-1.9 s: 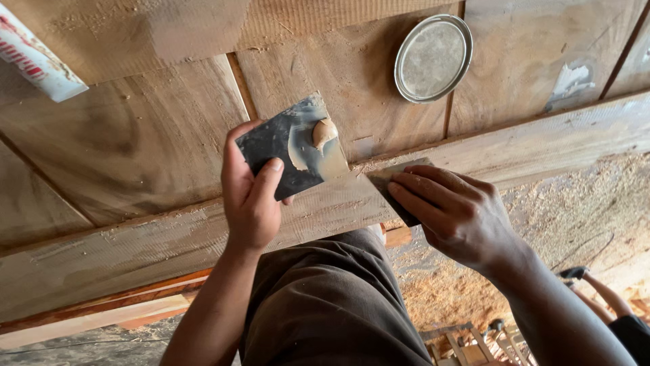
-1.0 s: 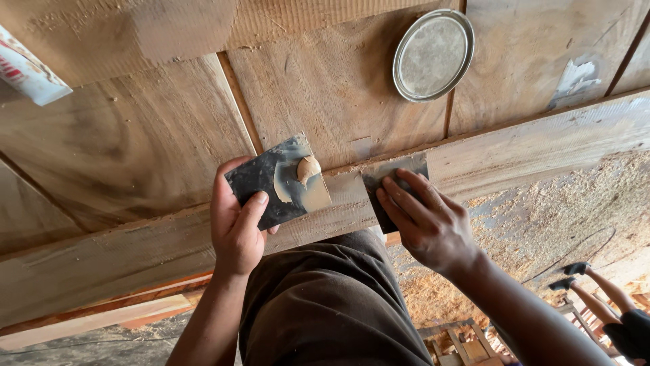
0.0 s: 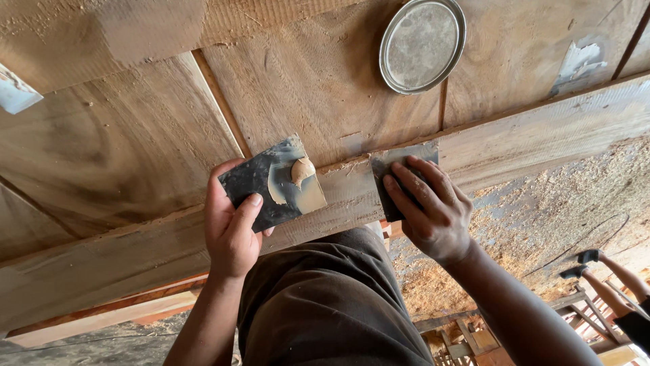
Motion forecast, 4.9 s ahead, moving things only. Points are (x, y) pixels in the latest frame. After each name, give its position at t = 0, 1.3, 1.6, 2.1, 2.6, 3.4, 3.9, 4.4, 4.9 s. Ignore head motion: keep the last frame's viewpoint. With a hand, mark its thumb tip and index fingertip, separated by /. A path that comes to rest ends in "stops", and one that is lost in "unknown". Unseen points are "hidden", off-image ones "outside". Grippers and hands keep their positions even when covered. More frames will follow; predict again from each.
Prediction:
dark metal scraper with a blob of putty: (272, 184) (307, 207) (292, 219) (289, 228) (313, 208) (320, 201) (313, 204) (308, 215) (337, 201)
plain dark metal scraper: (406, 179) (384, 220) (368, 237) (400, 145) (404, 156) (446, 160) (456, 173) (424, 183) (442, 181)
left hand: (255, 196)/(248, 163) (292, 215)/(285, 189) (274, 231)/(267, 202) (276, 244)/(260, 218) (300, 225)/(284, 199) (308, 219)/(291, 193) (300, 220)/(285, 194) (297, 233)/(280, 206) (323, 217)/(310, 189)
right hand: (403, 187)/(387, 175) (389, 233)/(390, 210) (378, 244)/(364, 231) (408, 143)/(392, 142) (421, 152)/(391, 157) (470, 155)/(435, 155) (461, 174)/(436, 163) (428, 200)/(405, 178) (443, 205)/(425, 179)

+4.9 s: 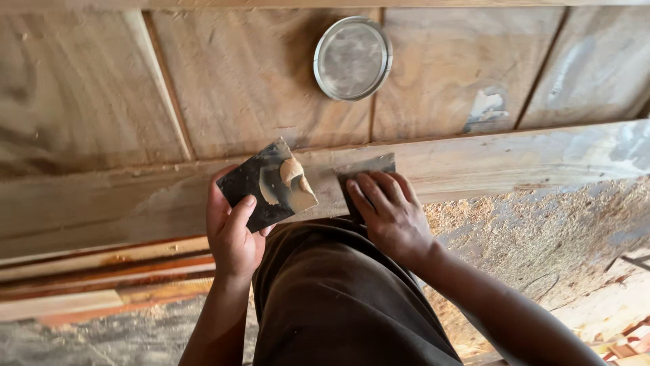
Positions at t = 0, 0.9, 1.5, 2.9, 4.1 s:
dark metal scraper with a blob of putty: (267, 185) (246, 167) (232, 188) (292, 145) (224, 181)
plain dark metal scraper: (367, 185) (416, 218) (441, 202) (364, 145) (366, 140)
left hand: (250, 198)/(243, 169) (226, 179)/(219, 152) (212, 201)/(203, 170) (278, 156)/(274, 131) (212, 195)/(197, 174)
right hand: (365, 208)/(351, 180) (435, 218)/(410, 205) (443, 204)/(432, 197) (377, 146)/(360, 137) (378, 137)/(359, 138)

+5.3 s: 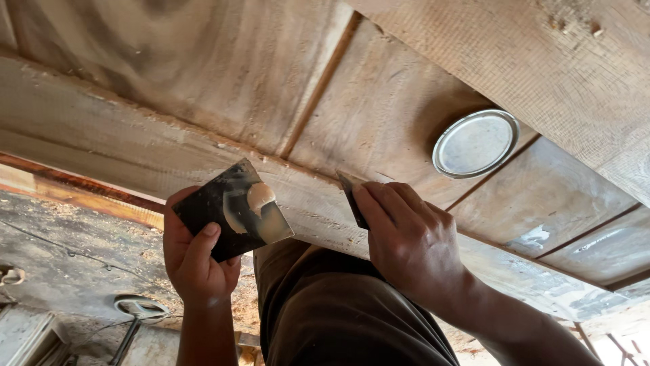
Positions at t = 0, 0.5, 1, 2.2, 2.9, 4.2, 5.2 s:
dark metal scraper with a blob of putty: (234, 211) (201, 212) (168, 199) (143, 155) (137, 164) (30, 114) outside
plain dark metal scraper: (355, 200) (338, 183) (387, 188) (308, 146) (266, 173) (108, 139) outside
left hand: (212, 225)/(203, 190) (180, 227)/(171, 192) (146, 209)/(144, 179) (111, 166)/(108, 126) (110, 173)/(112, 138) outside outside
right hand: (375, 207)/(359, 186) (351, 200)/(344, 189) (388, 197)/(385, 182) (316, 157)/(306, 134) (287, 171)/(260, 158) (124, 139)/(83, 111) outside

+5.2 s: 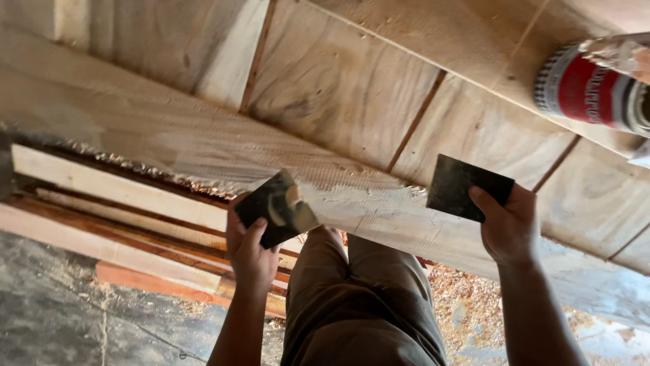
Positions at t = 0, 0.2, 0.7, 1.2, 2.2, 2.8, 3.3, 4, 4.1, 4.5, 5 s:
dark metal scraper with a blob of putty: (275, 209) (281, 202) (274, 218) (269, 216) (214, 102) (18, 81) outside outside outside outside outside
plain dark metal scraper: (469, 189) (466, 182) (462, 165) (464, 177) (455, 180) (5, 95) (34, 62) outside outside outside (23, 47)
left hand: (265, 223)/(252, 197) (267, 213)/(258, 188) (263, 232)/(247, 207) (259, 231)/(239, 206) (191, 104)/(197, 81) outside/(16, 48) outside outside outside outside outside
right hand: (475, 188)/(473, 180) (473, 178)/(468, 169) (467, 163)/(459, 157) (472, 174)/(461, 168) (452, 200)/(460, 195) (41, 95)/outside (49, 72)/(34, 73) outside outside (4, 61)/outside (23, 63)/(14, 35)

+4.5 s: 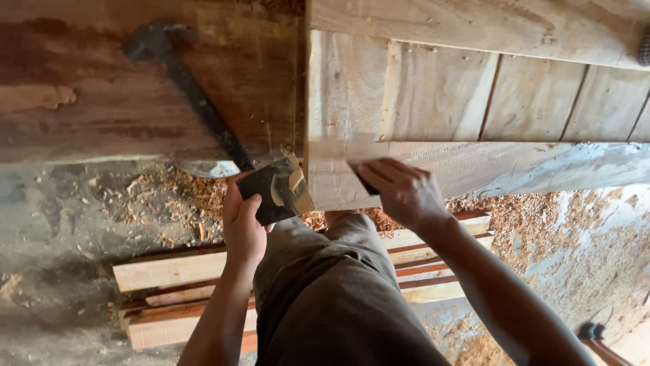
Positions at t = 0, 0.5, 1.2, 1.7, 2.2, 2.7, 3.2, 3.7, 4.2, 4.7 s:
dark metal scraper with a blob of putty: (275, 190) (290, 187) (319, 155) (311, 147) (303, 144) (304, 150) (300, 143) (263, 148) (257, 147) (247, 158)
plain dark metal scraper: (367, 176) (402, 151) (366, 193) (413, 121) (402, 123) (366, 150) (339, 186) (344, 194) (345, 135) (327, 77)
left hand: (257, 197)/(256, 175) (271, 192)/(273, 172) (299, 161)/(304, 141) (290, 148)/(295, 127) (283, 149)/(288, 127) (291, 152)/(294, 131) (283, 143)/(283, 124) (250, 152)/(250, 134) (238, 156)/(238, 137) (230, 165)/(225, 147)
right hand: (382, 166)/(358, 162) (401, 161)/(393, 145) (365, 203)/(360, 179) (417, 125)/(416, 113) (405, 127)/(403, 124) (382, 157)/(360, 142) (355, 182)/(336, 179) (361, 185)/(337, 174) (358, 135)/(335, 131) (345, 73)/(318, 59)

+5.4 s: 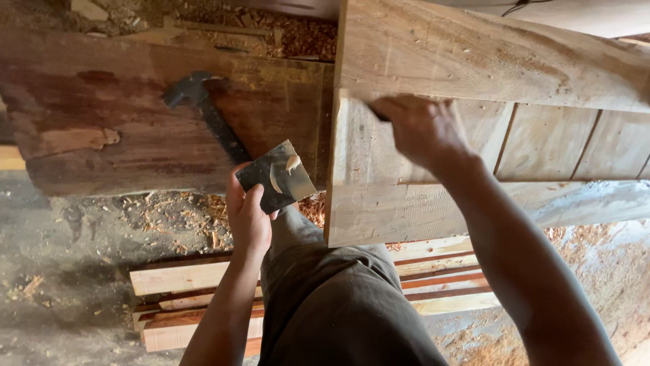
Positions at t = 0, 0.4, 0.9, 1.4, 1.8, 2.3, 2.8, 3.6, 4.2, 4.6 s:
dark metal scraper with a blob of putty: (275, 178) (294, 168) (305, 164) (304, 166) (309, 163) (385, 166) (380, 137) (340, 100) (325, 103) (368, 117)
plain dark metal scraper: (377, 109) (391, 93) (411, 79) (386, 127) (373, 112) (444, 205) (460, 214) (427, 111) (378, 127) (445, 116)
left hand: (258, 184)/(256, 166) (278, 175)/(276, 157) (288, 169)/(289, 151) (287, 168)/(289, 150) (289, 171)/(291, 149) (370, 172)/(374, 151) (374, 143)/(374, 120) (324, 98)/(328, 75) (308, 100)/(310, 77) (355, 111)/(364, 92)
right hand: (393, 100)/(366, 94) (408, 97)/(381, 89) (418, 82)/(411, 85) (405, 126)/(382, 110) (397, 120)/(380, 104) (447, 211)/(448, 187) (475, 206)/(459, 195) (432, 123)/(431, 103) (389, 143)/(385, 118) (449, 132)/(439, 109)

